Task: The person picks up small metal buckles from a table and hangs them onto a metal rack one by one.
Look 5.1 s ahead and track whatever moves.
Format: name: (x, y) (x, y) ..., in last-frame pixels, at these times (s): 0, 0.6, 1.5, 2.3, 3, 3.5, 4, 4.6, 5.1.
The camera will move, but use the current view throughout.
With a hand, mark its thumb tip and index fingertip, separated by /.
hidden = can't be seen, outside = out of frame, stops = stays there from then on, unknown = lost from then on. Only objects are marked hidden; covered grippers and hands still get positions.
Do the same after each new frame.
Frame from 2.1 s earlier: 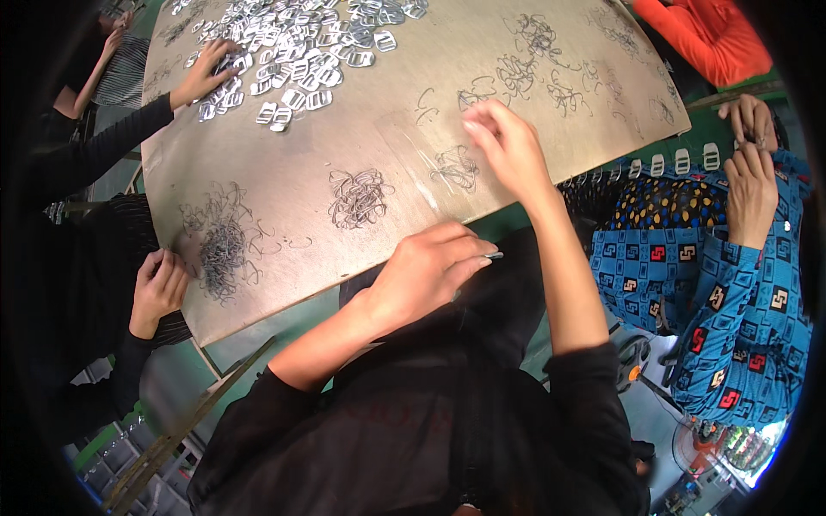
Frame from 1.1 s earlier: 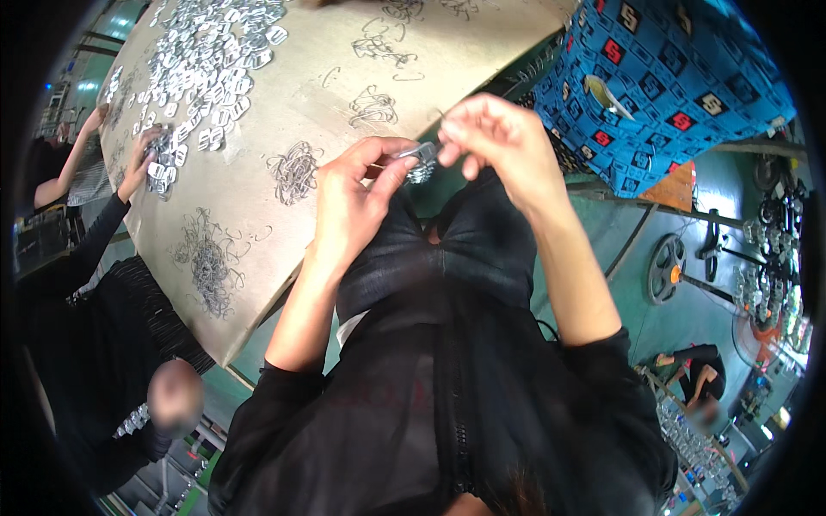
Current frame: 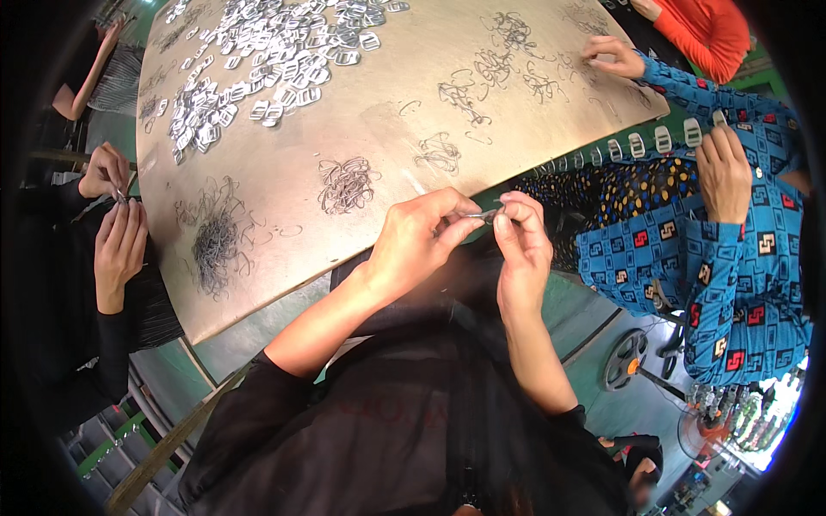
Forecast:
long chain of metal buckles: (488, 214) (488, 252) (477, 250) (477, 232) (499, 231) (623, 300) (702, 441) outside outside
left hand: (475, 222)/(471, 208) (471, 240)/(471, 232) (474, 243)/(473, 238) (472, 237)/(471, 225) (480, 227)/(482, 214) (555, 191)/(556, 187) (534, 188)/(537, 188) (533, 187)/(536, 186) (523, 173)/(527, 173)
right hand: (495, 216)/(497, 213) (492, 105)/(491, 102) (492, 95)/(498, 92) (518, 195)/(513, 190) (529, 240)/(530, 236) unknown

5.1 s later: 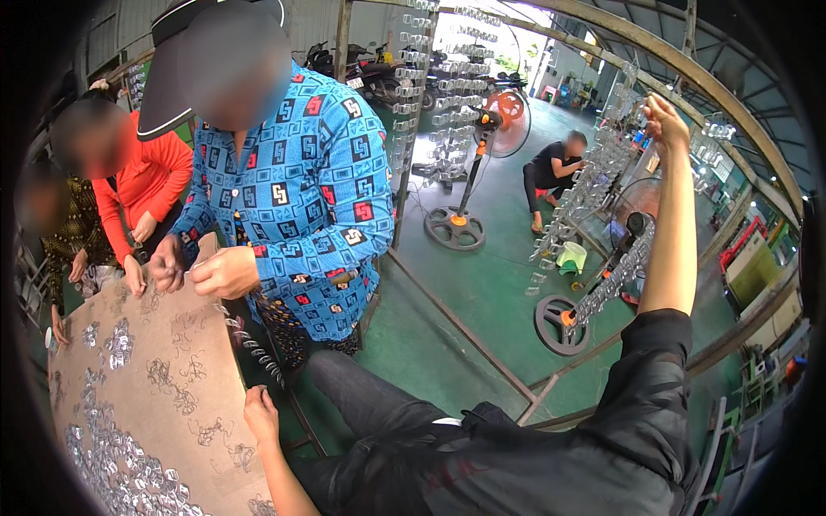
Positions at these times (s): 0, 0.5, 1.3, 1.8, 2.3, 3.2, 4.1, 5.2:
long chain of metal buckles: (591, 191) (590, 174) (566, 235) stops
short chain of metal buckles: hidden hidden hidden hidden hidden (176, 446) (210, 429) (198, 473)
left hand: (262, 393)/(262, 389) (252, 401)/(252, 397) (260, 399)/(260, 395) (282, 399)/(278, 391) (214, 469)/(210, 464) (173, 454)/(173, 451) (187, 479)/(176, 478) (198, 476)/(187, 468)
right hand: (648, 96)/(647, 91) (645, 56)/(651, 57) unknown

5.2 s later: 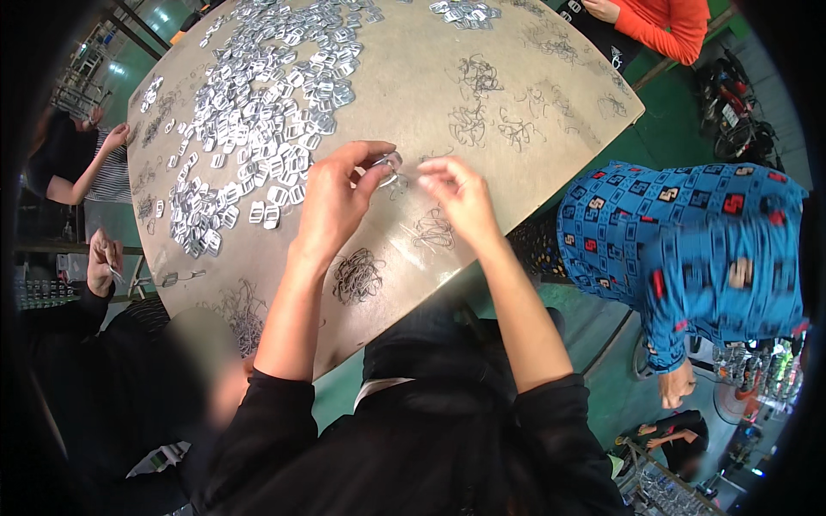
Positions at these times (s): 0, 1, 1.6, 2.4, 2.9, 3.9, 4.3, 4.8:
long chain of metal buckles: (673, 497) (673, 497) (673, 497) (673, 497) (673, 497) (670, 496) (669, 493) outside
short chain of metal buckles: (387, 165) (406, 182) (609, 332) (654, 434) (606, 501) (631, 477) (629, 475) (607, 491)
left hand: (382, 166)/(387, 147) (396, 183)/(395, 169) (600, 330)/(607, 323) (580, 304)/(586, 298) (629, 482)/(637, 479) (645, 483)/(655, 481) (632, 471)/(638, 468) (615, 489)/(622, 486)
right hand: (422, 180)/(423, 174) (450, 179)/(445, 173) (617, 331)/(615, 324) (661, 440)/(660, 441) (611, 510)/(609, 508) (635, 481)/(635, 481) (629, 480)/(629, 483) (604, 492)/(603, 494)

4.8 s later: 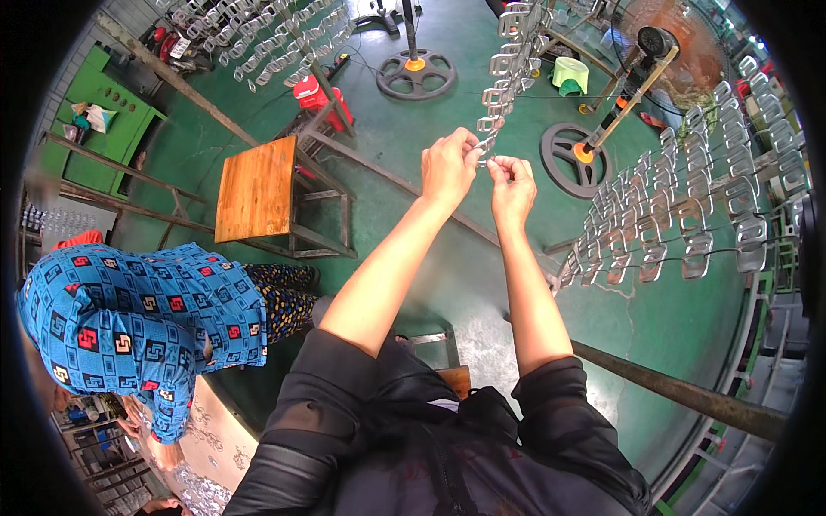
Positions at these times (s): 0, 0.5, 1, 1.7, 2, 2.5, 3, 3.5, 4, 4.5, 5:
long chain of metal buckles: (501, 80) (468, 38) hidden hidden hidden hidden hidden hidden hidden hidden hidden
short chain of metal buckles: (485, 161) (378, 243) (270, 351) (280, 424) (289, 438) (284, 434) (279, 447) (256, 467) (252, 461) (245, 471) (259, 504)
left hand: (477, 152)/(471, 142) (318, 292)/(308, 280) (268, 415)/(265, 411) (237, 491)/(234, 487) (269, 498)/(278, 492) (260, 498)/(257, 500) (230, 451)/(221, 455) (228, 459)/(228, 462) (245, 466)/(240, 465) (246, 479)/(240, 478) (263, 509)/(257, 508)
right hand: (490, 163)/(495, 161) (387, 238)/(391, 236) (272, 345)/(270, 342) (279, 419)/(275, 416) (288, 433)/(285, 429) (284, 429)/(279, 428) (278, 443)/(273, 442) (254, 462)/(248, 462) (250, 456)/(247, 453) (250, 466)/(246, 464) (233, 420)/(224, 417)

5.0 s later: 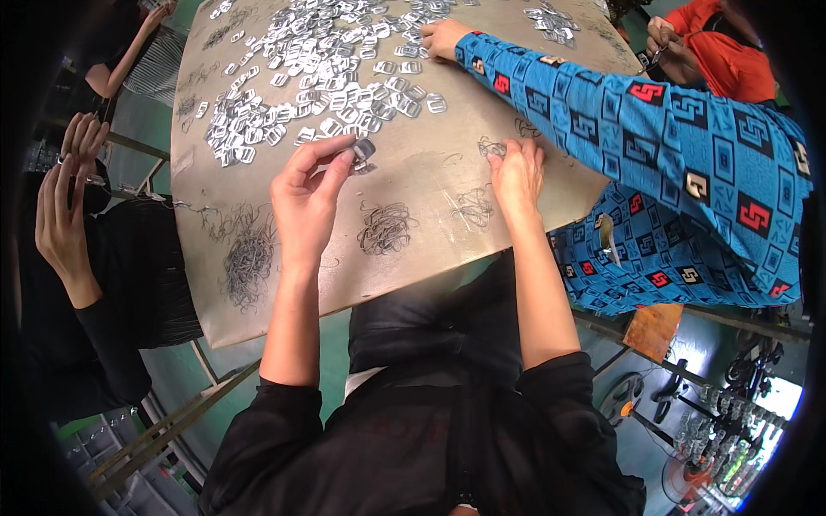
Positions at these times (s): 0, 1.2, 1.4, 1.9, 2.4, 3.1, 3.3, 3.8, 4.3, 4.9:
short chain of metal buckles: (361, 155) (368, 175) (390, 172) (428, 174) (452, 181) (472, 210) (487, 200) (533, 266) (516, 281) (529, 294)
silver metal buckle: (436, 103) (436, 103) (436, 103) (436, 103) (436, 103) (436, 103) (436, 103) (437, 101) (439, 98) (543, 274)
left hand: (348, 158)/(350, 140) (352, 178)/(354, 163) (372, 176)/(375, 160) (413, 175)/(417, 159) (438, 185)/(440, 171) (461, 201)/(463, 191) (435, 144)/(434, 137) (441, 105)/(426, 98) (448, 103)/(433, 93) (529, 283)/(533, 268)
right hand: (494, 156)/(503, 143) (450, 153)/(447, 147) (515, 144)/(519, 148) (508, 141)/(514, 136) (510, 157)/(517, 151) (496, 188)/(516, 177) (515, 197)/(537, 188) (547, 274)/(568, 266) (527, 287)/(541, 282) (536, 297)/(550, 292)

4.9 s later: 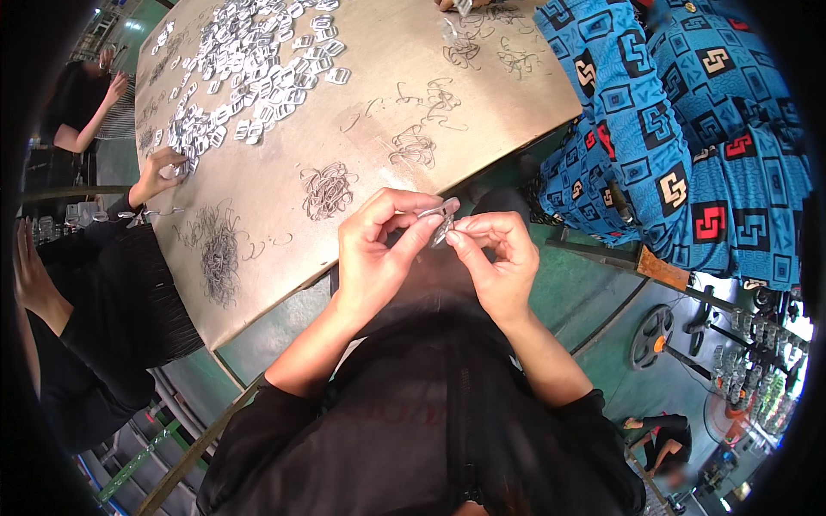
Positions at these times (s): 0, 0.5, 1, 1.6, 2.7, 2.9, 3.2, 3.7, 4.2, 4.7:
short chain of metal buckles: (441, 231) (441, 235) (429, 252) (429, 265) (440, 247) (443, 252) (433, 254) (438, 254) (457, 251) (439, 243)
silver metal buckle: (440, 208) (433, 232) (432, 250) (432, 263) (435, 251) hidden hidden hidden hidden hidden
silver metal buckle: (338, 75) (338, 75) (338, 75) (338, 75) (338, 75) (338, 75) (339, 64) (414, 178) (454, 245) (444, 247)
left hand: (431, 219)/(432, 203) (427, 242)/(428, 228) (426, 258)/(427, 248) (428, 271)/(430, 259) (434, 259)/(429, 249) (425, 245)/(421, 226) (340, 82)/(347, 63) (402, 182)/(398, 176) (441, 255)/(439, 244) (434, 260)/(430, 251)
right hand: (451, 232)/(466, 225) (447, 244)/(458, 239) (393, 141)/(394, 133) (384, 104)/(387, 96) (448, 249)/(454, 243) (455, 255)/(461, 250) (454, 262)/(461, 257) (448, 258)/(456, 254) (453, 260)/(463, 254) (426, 110)/(436, 104)

